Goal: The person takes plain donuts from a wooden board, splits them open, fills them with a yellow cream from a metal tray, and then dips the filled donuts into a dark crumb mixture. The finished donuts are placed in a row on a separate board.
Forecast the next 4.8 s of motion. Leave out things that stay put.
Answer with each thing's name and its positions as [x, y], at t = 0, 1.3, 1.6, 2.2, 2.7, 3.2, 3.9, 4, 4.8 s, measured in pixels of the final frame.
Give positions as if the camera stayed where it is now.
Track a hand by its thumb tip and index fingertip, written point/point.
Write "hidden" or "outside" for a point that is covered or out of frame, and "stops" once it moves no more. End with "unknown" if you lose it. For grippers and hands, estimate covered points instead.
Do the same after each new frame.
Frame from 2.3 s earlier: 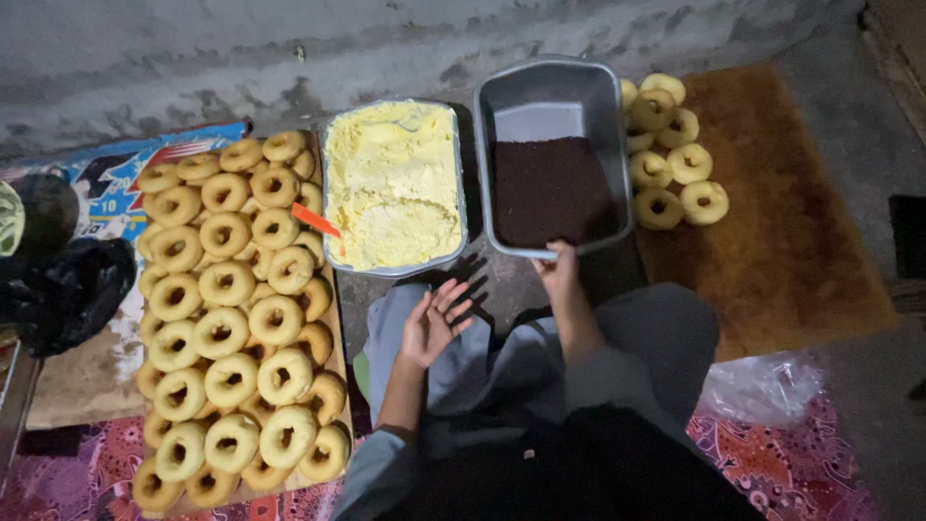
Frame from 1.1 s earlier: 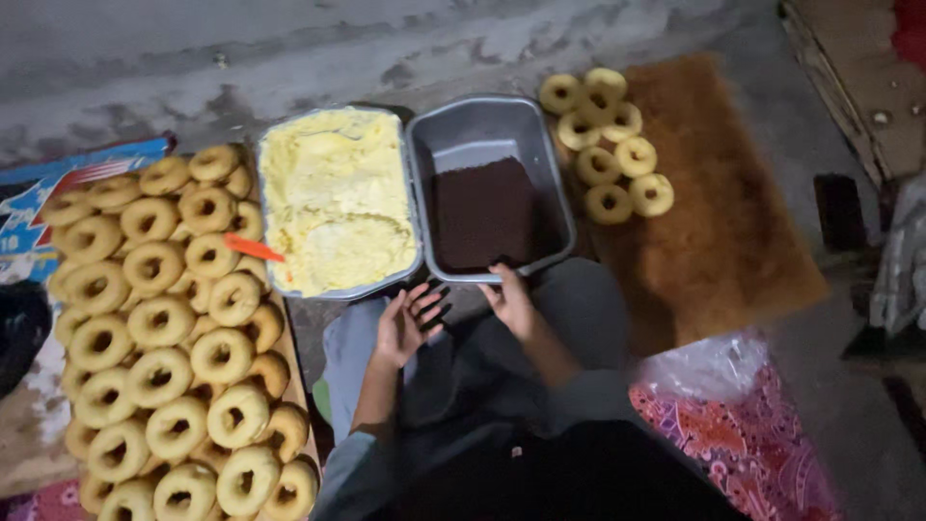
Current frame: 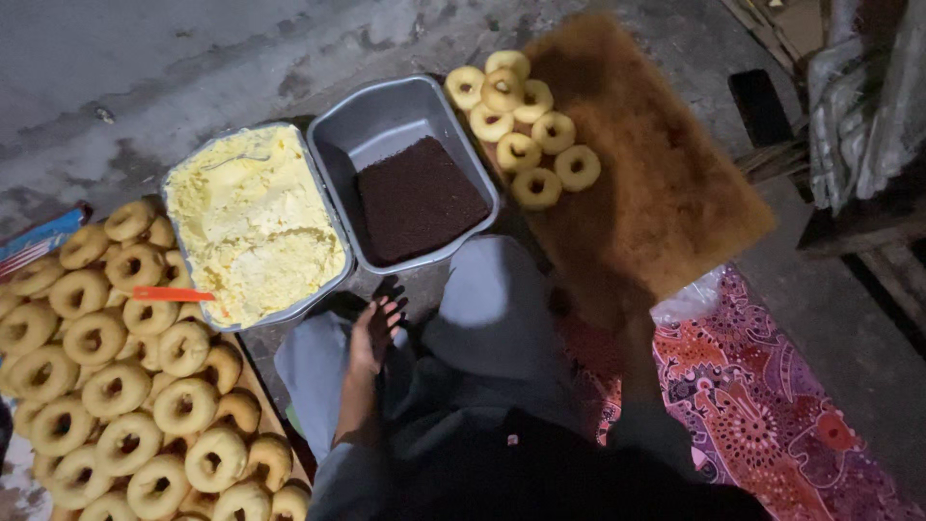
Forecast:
brown wooden board: [619, 177] [633, 194] stops
ring donut: [577, 168] [594, 200] [552, 218] [372, 351] [214, 310] [205, 318] [217, 407] [240, 419] [288, 426]
ring donut: [537, 188] [537, 188] [535, 223] [328, 411] [205, 425] [213, 412] [231, 434] [237, 439] [250, 451]
left hand: [372, 302]/[386, 296] [477, 360]/[473, 358] [468, 359]/[463, 360] [355, 368]/[374, 339] [256, 397]/[267, 372] [259, 392]/[268, 376] [254, 408]/[271, 370] [255, 408]/[277, 371] [295, 406]/[303, 366]
right hand: [628, 289]/[636, 272] [602, 200]/[615, 194] [566, 204]/[574, 196] [410, 320]/[409, 296] [267, 312]/[238, 301] [257, 324]/[230, 316] [296, 387]/[258, 376] [317, 397]/[277, 393] [345, 414]/[328, 383]

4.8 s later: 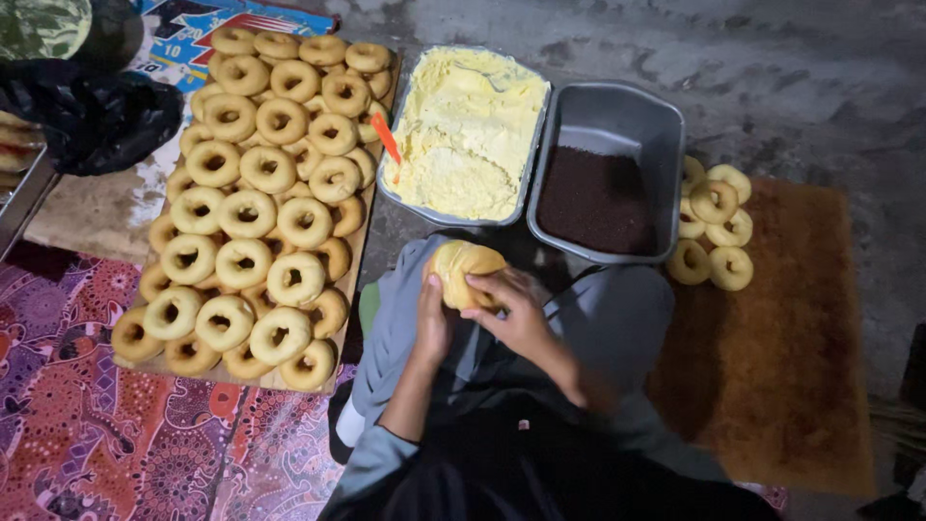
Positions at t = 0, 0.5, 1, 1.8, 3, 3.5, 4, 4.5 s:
ring donut: [476, 276] [493, 244] [476, 272] [475, 242] [660, 269] [722, 415] [723, 440] [715, 433]
ring donut: [450, 272] [461, 291] [452, 286] [456, 289] [421, 283] [429, 273] [429, 268] [444, 277]
left hand: [431, 275]/[447, 253] [433, 286]/[459, 276] [427, 275]/[459, 271] [430, 283]/[457, 275] [399, 275]/[420, 264] [411, 269]/[434, 259] [412, 264]/[435, 253] [429, 269]/[451, 265]
right hand: [466, 308]/[474, 275] [466, 283]/[475, 249] [479, 322]/[475, 295] [471, 315]/[471, 259] [680, 297]/[664, 275] [710, 439]/[710, 422] [711, 465]/[707, 447] [707, 475]/[696, 464]

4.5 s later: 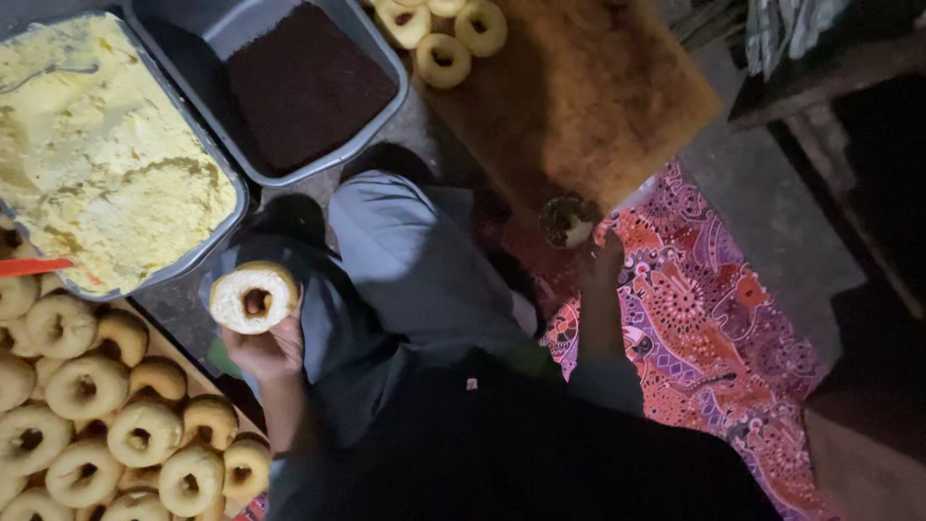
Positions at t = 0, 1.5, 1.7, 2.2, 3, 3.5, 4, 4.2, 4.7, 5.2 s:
ring donut: [253, 298] [388, 127] [483, 147] [565, 195] [553, 210] [558, 199] stops
ring donut: [443, 61] [443, 61] [443, 61] [443, 61] [443, 61] [443, 61] [451, 64] [465, 33] [469, 41] [331, 283]
ring donut: [480, 28] [480, 28] [480, 28] [480, 28] [480, 28] [480, 28] [480, 28] [493, 24] [493, 19] [286, 289]
left hand: [222, 313]/[241, 287] [246, 280]/[267, 260] [247, 275]/[270, 254] [248, 280]/[276, 255] [243, 281]/[273, 258] [242, 283]/[272, 257] [245, 277]/[271, 249] [246, 269]/[274, 242] [254, 259]/[277, 237] [278, 288]/[315, 254]
right hand: [610, 226]/[599, 224] [394, 94]/[379, 98] [508, 134]/[493, 129] [590, 196]/[594, 180] [540, 248]/[592, 213] [549, 231]/[594, 200] [457, 63]/[478, 57] [468, 24]/[488, 23] [482, 20]/[498, 26] [354, 257]/[356, 238]

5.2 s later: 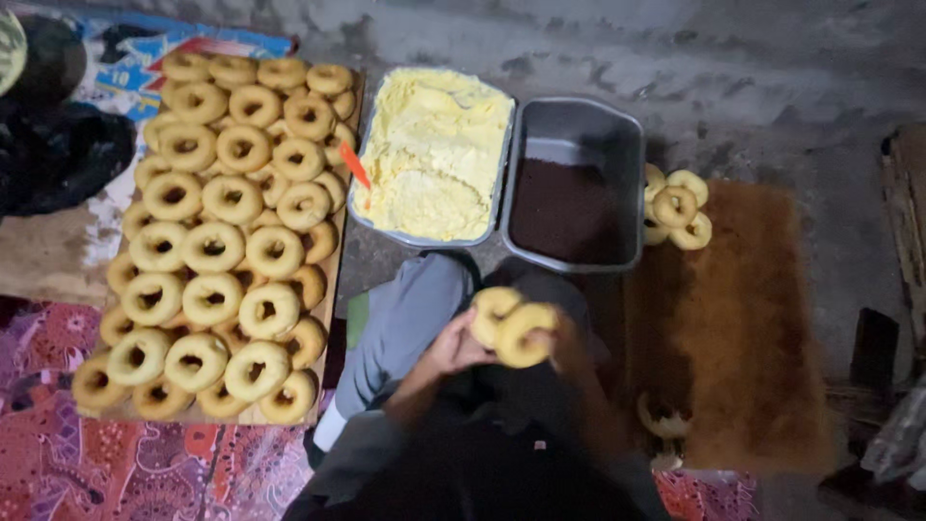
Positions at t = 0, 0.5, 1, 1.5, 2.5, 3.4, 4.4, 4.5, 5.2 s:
ring donut: [527, 334] [363, 283] [415, 183] [401, 204] [488, 343] [396, 253] [389, 293] [407, 285] [425, 322]
ring donut: [495, 314] [359, 273] [370, 258] [377, 269] [449, 350] [368, 301] [372, 308] [383, 311] [400, 321]
left hand: [472, 307]/[506, 306] [350, 282]/[378, 268] [346, 272]/[370, 256] [349, 270]/[375, 260] [411, 341]/[440, 314] [344, 309]/[370, 288] [342, 299]/[381, 283] [350, 303]/[387, 287] [394, 345]/[406, 301]
right hand: [526, 329]/[535, 318] [378, 317]/[375, 280] [415, 219]/[414, 196] [401, 238]/[398, 214] [486, 371]/[488, 342] [404, 288]/[398, 260] [401, 332]/[385, 299] [407, 324]/[401, 282] [438, 348]/[443, 308]

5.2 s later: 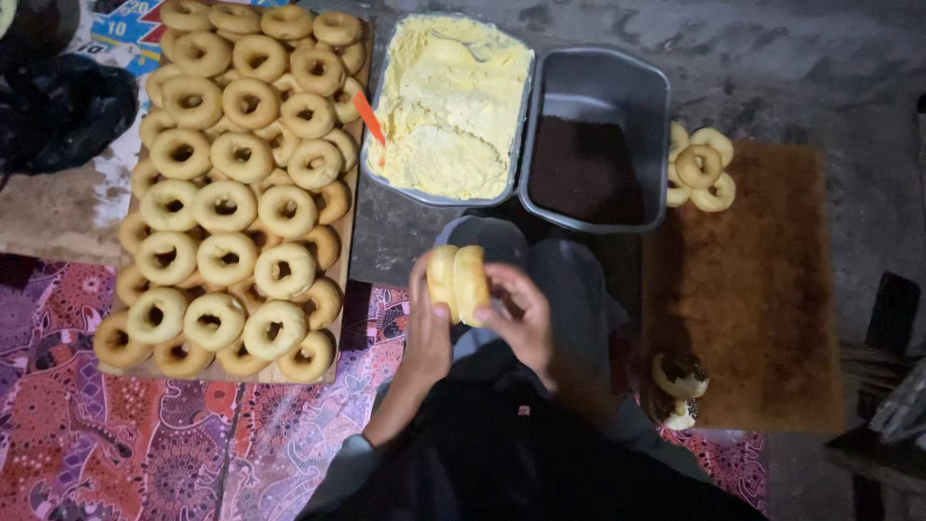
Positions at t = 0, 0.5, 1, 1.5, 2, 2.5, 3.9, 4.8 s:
ring donut: [470, 284] [463, 294] [509, 265] [509, 274] [513, 252] [587, 187] [696, 339] [696, 339]
ring donut: [444, 282] [443, 280] [452, 295] [478, 275] [478, 250] [490, 241] [551, 312] [589, 189]
left hand: [434, 305]/[442, 262] [412, 280]/[450, 267] [407, 283]/[444, 271] [454, 284]/[475, 267] [443, 261]/[469, 250] [445, 248]/[474, 239] [518, 280]/[534, 289] [514, 259]/[536, 258]
right hand: [477, 310]/[482, 270] [472, 327]/[464, 292] [492, 309]/[491, 266] [491, 311]/[505, 280] [510, 301]/[504, 258] [578, 205]/[574, 187] [631, 340]/[620, 309] [585, 198]/[584, 189]

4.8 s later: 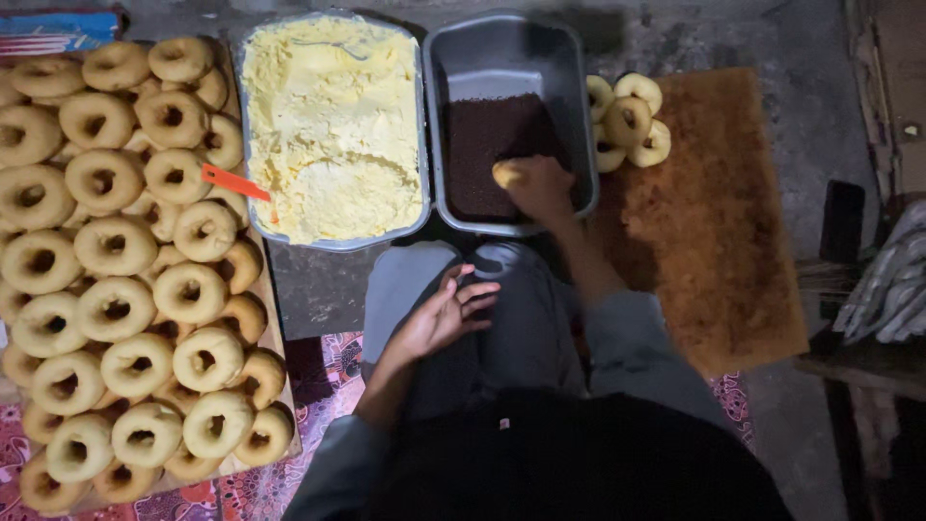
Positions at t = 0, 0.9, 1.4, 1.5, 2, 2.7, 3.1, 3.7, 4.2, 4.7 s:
ring donut: [515, 175] [634, 271] [644, 280] [646, 279] [640, 285] hidden hidden [636, 274] stops
ring donut: [627, 122] [627, 122] [627, 122] [627, 122] [627, 122] [640, 110] [655, 131] [404, 282] [329, 195] [328, 203]
ring donut: [651, 145] [651, 145] [651, 145] [651, 145] [651, 145] [666, 129] [676, 127] [385, 294] [315, 291] [318, 273]
left hand: [448, 281]/[473, 270] [447, 279]/[476, 263] [446, 280]/[476, 263] [447, 280]/[476, 263] [449, 281]/[478, 264] [449, 263]/[479, 248] [454, 250]/[484, 242] [346, 285]/[385, 253] [279, 291]/[306, 263] [289, 284]/[309, 260]
right hand: [515, 181]/[512, 170] [653, 271]/[652, 266] [623, 323]/[674, 282] [624, 318]/[673, 276] [614, 288]/[664, 253] [629, 110]/[656, 112] [660, 130]/[688, 138] [417, 295]/[415, 263] [333, 216]/[318, 200] [331, 219]/[316, 202]

